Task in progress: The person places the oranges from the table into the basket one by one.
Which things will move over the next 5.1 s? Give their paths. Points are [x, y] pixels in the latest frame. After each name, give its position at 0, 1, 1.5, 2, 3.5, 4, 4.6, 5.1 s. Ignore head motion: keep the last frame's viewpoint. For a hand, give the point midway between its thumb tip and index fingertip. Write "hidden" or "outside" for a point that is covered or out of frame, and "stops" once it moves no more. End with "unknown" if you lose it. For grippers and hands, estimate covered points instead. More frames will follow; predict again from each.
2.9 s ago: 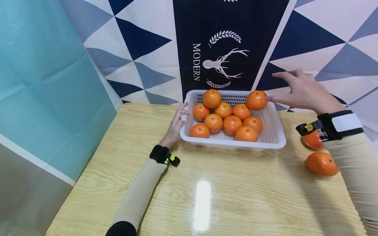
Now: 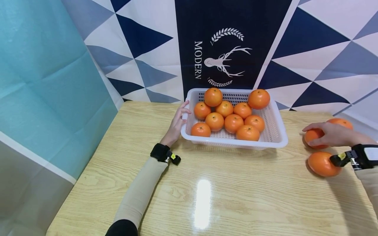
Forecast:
orange: [317, 138] [320, 125] [307, 113] [278, 107] [224, 125] [223, 130] stops
right hand: [314, 139] [318, 125] [302, 114] [277, 109] [224, 129] [224, 135] stops

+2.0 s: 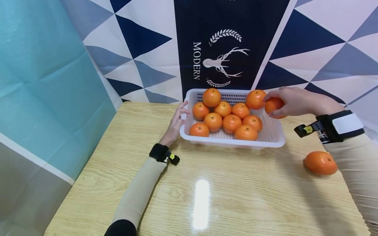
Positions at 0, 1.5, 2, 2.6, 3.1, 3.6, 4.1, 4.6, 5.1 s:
orange: [276, 108] [223, 125] [222, 130] stops
right hand: [275, 109] [223, 129] [222, 135] [220, 134] [222, 134] [223, 134] [223, 134] [223, 126] [235, 126]

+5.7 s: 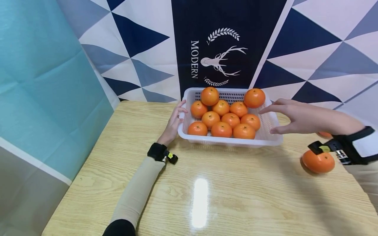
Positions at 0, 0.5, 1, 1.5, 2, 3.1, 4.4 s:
orange: [318, 161] [318, 161] [318, 161] [318, 161] [318, 161] [317, 161] [319, 139]
right hand: [271, 124] [308, 131] [322, 137] [319, 146] [315, 155] [315, 163] [317, 143]

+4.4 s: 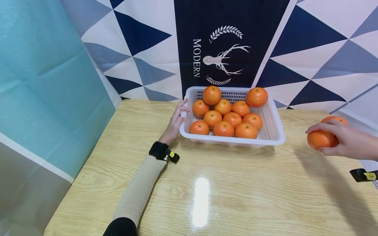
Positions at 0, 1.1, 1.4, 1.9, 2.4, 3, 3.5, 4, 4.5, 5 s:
orange: [322, 139] [275, 117] [264, 110] [250, 111] [245, 113] stops
right hand: [320, 143] [273, 119] [263, 113] [249, 112] [245, 114] [244, 114] [247, 109] [263, 105] [296, 106] [317, 113]

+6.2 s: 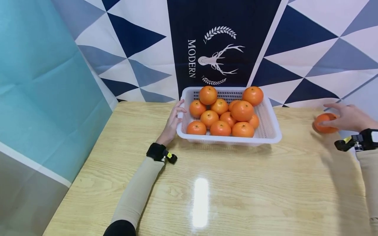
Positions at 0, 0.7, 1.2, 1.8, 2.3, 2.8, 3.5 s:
orange: [327, 123] [325, 123] [325, 123] [330, 118] [330, 110] [308, 97] [269, 90]

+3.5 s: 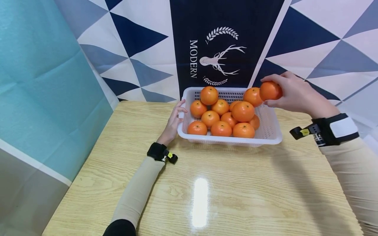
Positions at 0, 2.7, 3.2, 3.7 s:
orange: [271, 91] hidden hidden [194, 110]

